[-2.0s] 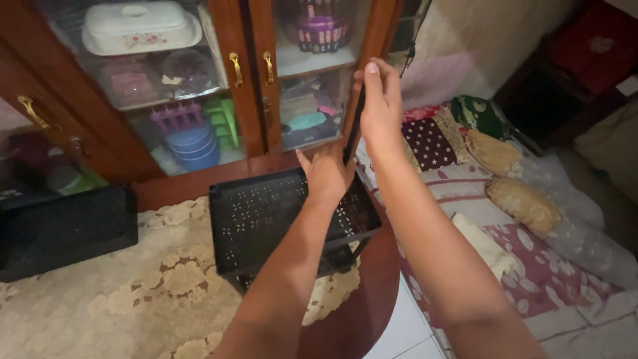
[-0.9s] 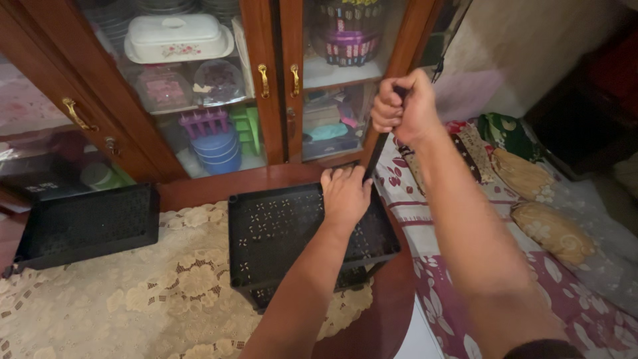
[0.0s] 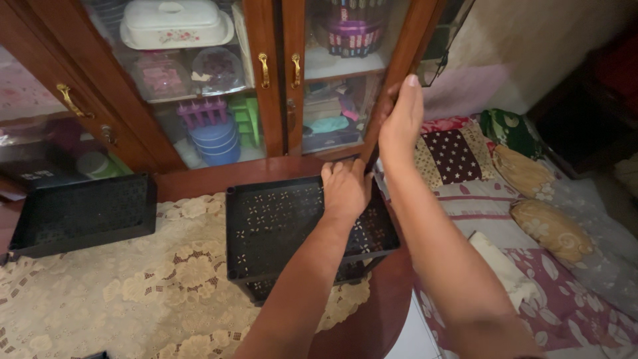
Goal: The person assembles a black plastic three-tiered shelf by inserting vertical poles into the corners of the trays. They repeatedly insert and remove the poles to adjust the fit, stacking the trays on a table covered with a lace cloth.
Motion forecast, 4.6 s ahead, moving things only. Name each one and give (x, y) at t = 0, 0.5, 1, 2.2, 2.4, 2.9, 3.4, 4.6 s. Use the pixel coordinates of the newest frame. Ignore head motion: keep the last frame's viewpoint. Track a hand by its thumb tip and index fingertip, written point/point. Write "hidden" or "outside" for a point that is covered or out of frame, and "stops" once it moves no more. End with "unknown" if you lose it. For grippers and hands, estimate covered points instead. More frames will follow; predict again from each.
black plastic pole: (385, 130) (386, 125) (387, 122) (380, 119) (383, 123) (380, 121) (370, 119) (395, 111)
right hand: (415, 80)/(392, 95) (409, 66)/(399, 97) (415, 78)/(397, 80) (404, 72)/(381, 87) (396, 95)/(384, 92) (400, 83)/(380, 104) (382, 65)/(371, 102) (381, 122)/(387, 120)

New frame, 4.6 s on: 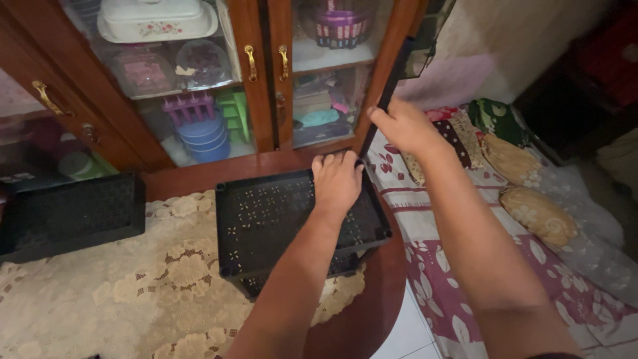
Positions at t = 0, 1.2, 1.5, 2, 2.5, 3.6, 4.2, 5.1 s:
black plastic pole: (386, 99) (330, 170) (330, 192) (213, 244) outside outside outside outside
left hand: (361, 166)/(354, 160) (282, 139)/(288, 140) (250, 174)/(260, 170) (120, 233)/(136, 224) outside outside outside outside
right hand: (372, 111)/(378, 109) (356, 192)/(361, 183) (403, 188)/(394, 187) (309, 229)/(298, 220) (128, 354)/(128, 346) outside outside (235, 347)/(236, 349)

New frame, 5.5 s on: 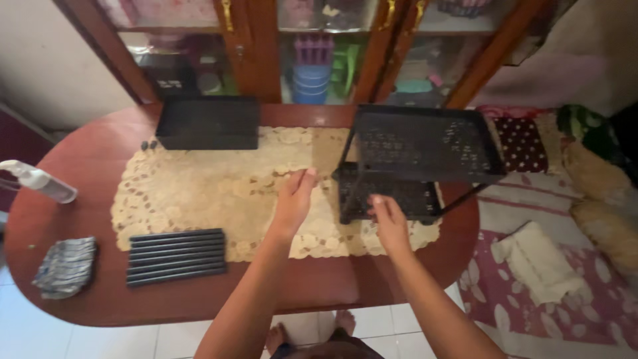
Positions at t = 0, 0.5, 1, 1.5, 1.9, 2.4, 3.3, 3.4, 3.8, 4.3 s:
black plastic tiered shelf: (421, 155) (421, 155) (423, 151) (422, 151) (422, 151) (422, 152) (425, 147) (426, 145) (426, 138) (422, 144)
left hand: (310, 173)/(316, 175) (364, 179)/(357, 168) (367, 180)/(363, 167) (367, 178)/(363, 166) (367, 180)/(361, 167) (376, 178)/(370, 168) (348, 181)/(348, 166) (342, 168)/(340, 160) (354, 136)/(348, 118) (355, 129)/(356, 117)
right hand: (379, 200)/(371, 201) (377, 192)/(375, 193) (378, 178)/(383, 166) (371, 176)/(378, 170) (371, 176)/(378, 171) (372, 175)/(379, 169) (372, 174)/(381, 168) (372, 169)/(381, 166) (370, 115)/(379, 114) (347, 108)/(359, 110)

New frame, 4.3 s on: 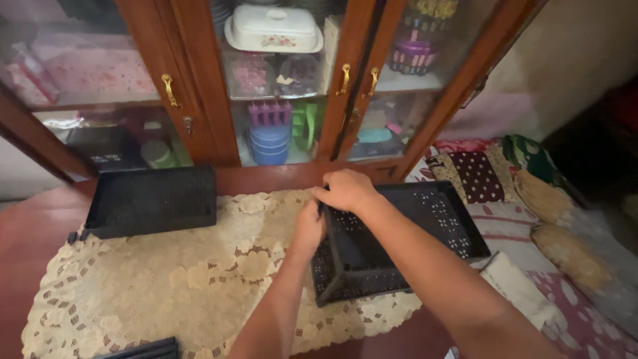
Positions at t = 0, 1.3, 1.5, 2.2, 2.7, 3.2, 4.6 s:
left hand: (325, 208)/(325, 194) (336, 207)/(335, 202) (335, 206)/(335, 202) (336, 207)/(334, 204) (334, 207)/(330, 201) (327, 212)/(329, 199) (485, 264)/(475, 244)
right hand: (315, 192)/(327, 189) (319, 189)/(327, 192) (319, 189)/(326, 191) (320, 189)/(325, 192) (318, 191)/(324, 190) (406, 241)/(400, 255) (474, 263)/(469, 252)

